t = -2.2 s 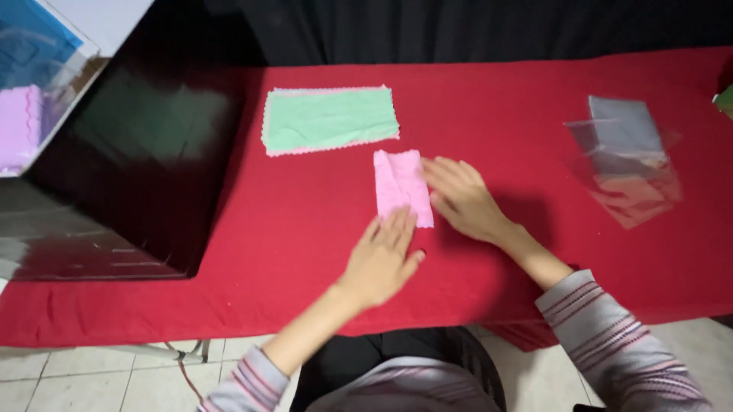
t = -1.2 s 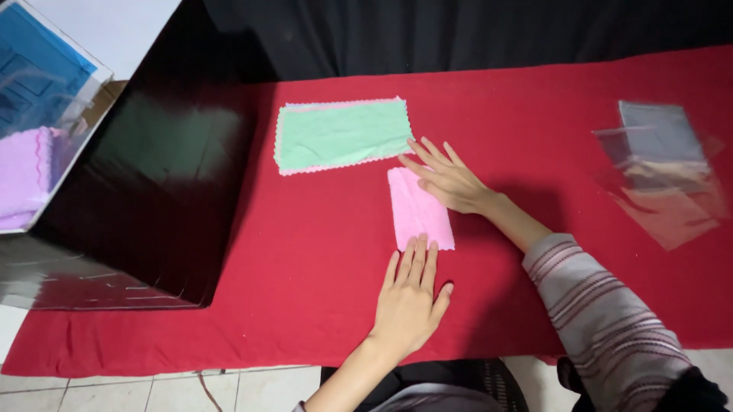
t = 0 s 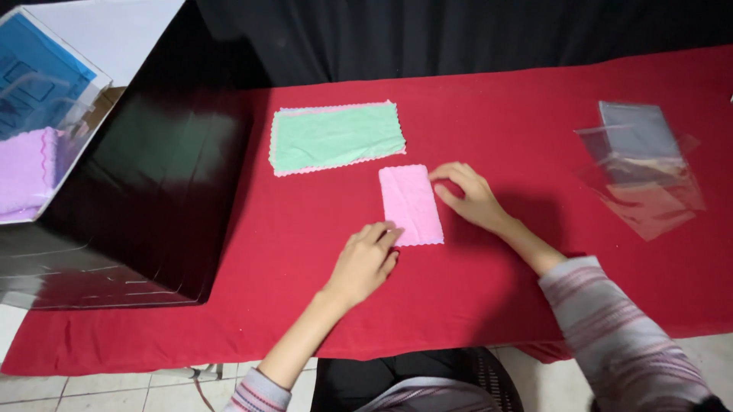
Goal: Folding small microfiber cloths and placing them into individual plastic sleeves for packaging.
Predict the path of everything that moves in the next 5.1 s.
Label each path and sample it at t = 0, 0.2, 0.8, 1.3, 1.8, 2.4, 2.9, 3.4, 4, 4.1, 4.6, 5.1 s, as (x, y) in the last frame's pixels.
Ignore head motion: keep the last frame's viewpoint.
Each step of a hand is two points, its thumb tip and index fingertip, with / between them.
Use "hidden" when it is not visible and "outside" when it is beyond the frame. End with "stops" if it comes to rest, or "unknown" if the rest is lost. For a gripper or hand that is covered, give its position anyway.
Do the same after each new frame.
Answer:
left hand: (395, 257)/(399, 235) (393, 251)/(396, 232) (410, 246)/(402, 219) (398, 220)/(404, 213) (402, 203)/(402, 202) (394, 179)/(389, 175) (433, 201)/(438, 178) (373, 219)/(402, 198) (399, 244)/(404, 207) (399, 243)/(404, 207) (405, 222)/(399, 209) (405, 193)/(393, 206)
right hand: (436, 189)/(431, 179) (434, 239)/(428, 213) (434, 224)/(425, 213) (437, 216)/(425, 207) (432, 211)/(433, 202) (429, 228)/(446, 172) (431, 222)/(437, 187) (449, 218)/(432, 198) (441, 220)/(430, 212) (442, 216)/(431, 209) (441, 208)/(440, 204) (447, 190)/(443, 190)

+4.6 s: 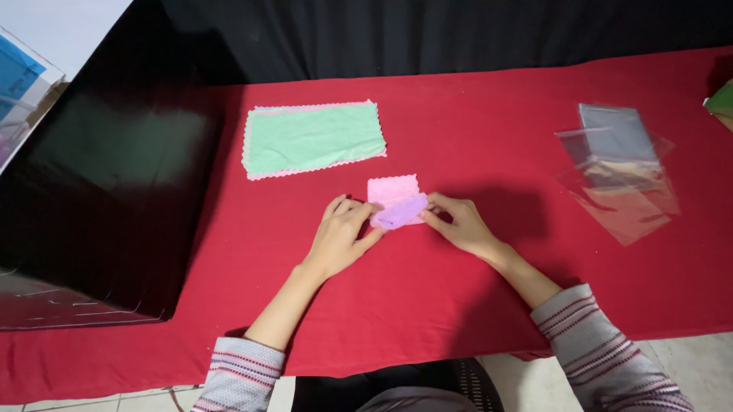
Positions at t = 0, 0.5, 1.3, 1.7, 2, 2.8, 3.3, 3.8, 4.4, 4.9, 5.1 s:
left hand: (384, 230)/(378, 216) (385, 199)/(373, 211) (381, 189)/(362, 194) (409, 203)/(401, 168) (412, 212)/(395, 183) (387, 213)/(391, 190) (380, 204)/(389, 190) (382, 192)/(380, 196) (393, 195)/(385, 167) (410, 211)/(394, 185) (402, 210)/(388, 184)
right hand: (422, 215)/(420, 210) (427, 196)/(424, 195) (417, 192)/(421, 181) (406, 206)/(401, 171) (398, 216)/(398, 184) (397, 220)/(400, 181) (410, 207)/(401, 188) (419, 190)/(423, 164) (414, 200)/(406, 170) (402, 220)/(400, 186) (400, 221)/(408, 183)

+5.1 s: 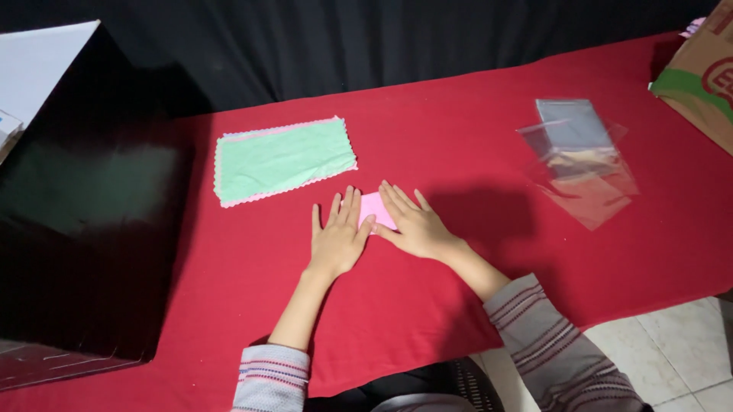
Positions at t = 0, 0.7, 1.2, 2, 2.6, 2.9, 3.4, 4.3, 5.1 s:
clear plastic sleeve: (586, 192) (581, 192) (428, 153) (329, 177) (325, 174) (333, 173) (344, 180) (336, 194) (295, 181)
left hand: (374, 218)/(360, 194) (345, 207)/(330, 191) (336, 183)/(356, 185) (338, 196)/(341, 185) (340, 190)/(341, 183) (346, 190)/(345, 184) (361, 195)/(359, 183) (344, 196)/(341, 169) (308, 181)/(303, 161)
right hand: (376, 229)/(380, 191) (514, 173)/(540, 166) (432, 160)/(429, 159) (400, 193)/(387, 174) (395, 194)/(389, 183) (395, 193)/(380, 196) (398, 192)/(382, 183) (360, 239)/(347, 214) (383, 208)/(400, 187)

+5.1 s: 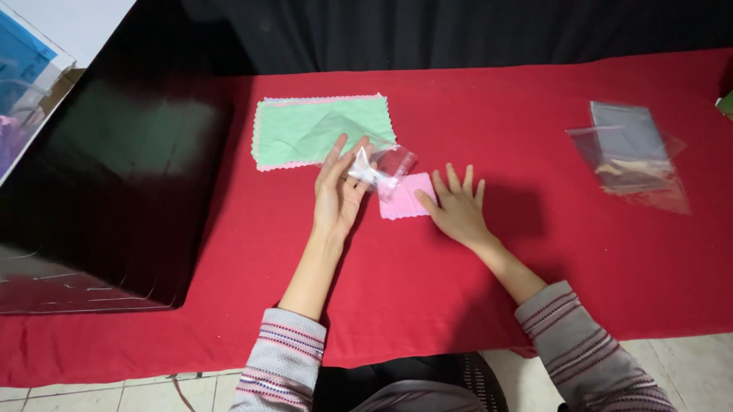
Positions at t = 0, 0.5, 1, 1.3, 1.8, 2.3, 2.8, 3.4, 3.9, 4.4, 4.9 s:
pink microfiber cloth: (408, 196) (439, 189) (426, 183) (419, 189) (417, 195) (418, 203) (423, 202) (408, 173) (412, 174) (385, 194) (384, 197)
clear plastic sleeve: (353, 151) (346, 146) (364, 146) (366, 146) (374, 153) (384, 160) (384, 156) (375, 140) (384, 141) (350, 185) (350, 185)
left hand: (350, 156)/(345, 135) (343, 153)/(336, 131) (374, 160)/(359, 129) (377, 162)/(363, 129) (381, 167)/(370, 131) (386, 176)/(380, 133) (398, 185)/(396, 141) (397, 182)/(377, 141) (396, 177)/(384, 139) (346, 166)/(377, 145) (336, 163)/(376, 146)
right hand: (416, 194)/(435, 176) (457, 179)/(467, 156) (443, 178)/(453, 156) (437, 183)/(446, 160) (435, 183)/(432, 159) (430, 182)/(426, 166) (434, 180)/(438, 172) (429, 184)/(440, 159) (433, 184)/(444, 163) (412, 201)/(422, 173) (391, 239)/(380, 196)

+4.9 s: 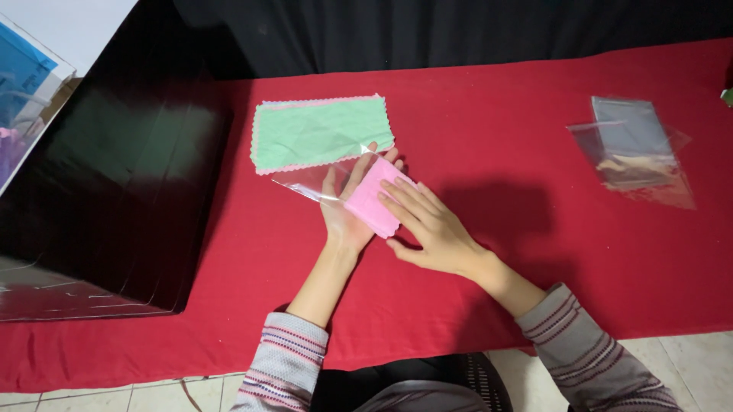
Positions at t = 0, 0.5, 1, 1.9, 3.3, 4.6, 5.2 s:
pink microfiber cloth: (381, 197) (383, 193) (385, 192) (379, 196) (378, 184) (406, 183) (414, 195)
clear plastic sleeve: (346, 187) (353, 183) (367, 178) (368, 192) (390, 199) (409, 205) (415, 217)
left hand: (332, 165)/(372, 146) (344, 162)/(386, 146) (337, 167)/(381, 154) (329, 163)/(374, 145) (331, 158)/(386, 147) (379, 170)/(388, 168) (379, 170)/(396, 164)
right hand: (388, 240)/(376, 197) (404, 217)/(381, 194) (407, 211)/(388, 189) (376, 251)/(370, 202) (368, 256)/(365, 196) (432, 182)/(426, 179) (445, 167)/(440, 167)

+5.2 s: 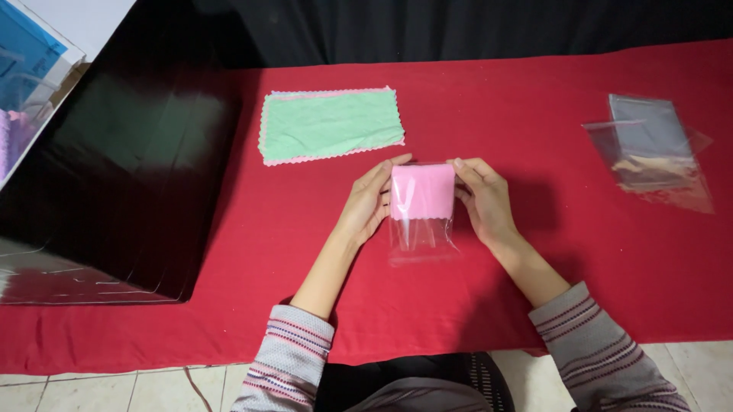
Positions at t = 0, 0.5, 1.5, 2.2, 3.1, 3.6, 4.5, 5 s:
pink microfiber cloth: (423, 191) (417, 166) (420, 180) (400, 169) (321, 119) (198, 131) (12, 149) outside
clear plastic sleeve: (423, 213) (422, 192) (429, 156) (396, 140) (315, 75) (192, 96) (24, 125) outside
left hand: (388, 164)/(405, 159) (402, 172)/(408, 170) (365, 143)/(383, 149) (377, 160)/(380, 153) (327, 155)/(291, 93) unknown
right hand: (456, 163)/(450, 163) (440, 177)/(434, 173) (440, 177)/(444, 154) (433, 190)/(426, 191) (408, 215)/(398, 192) (399, 230)/(387, 204) stops

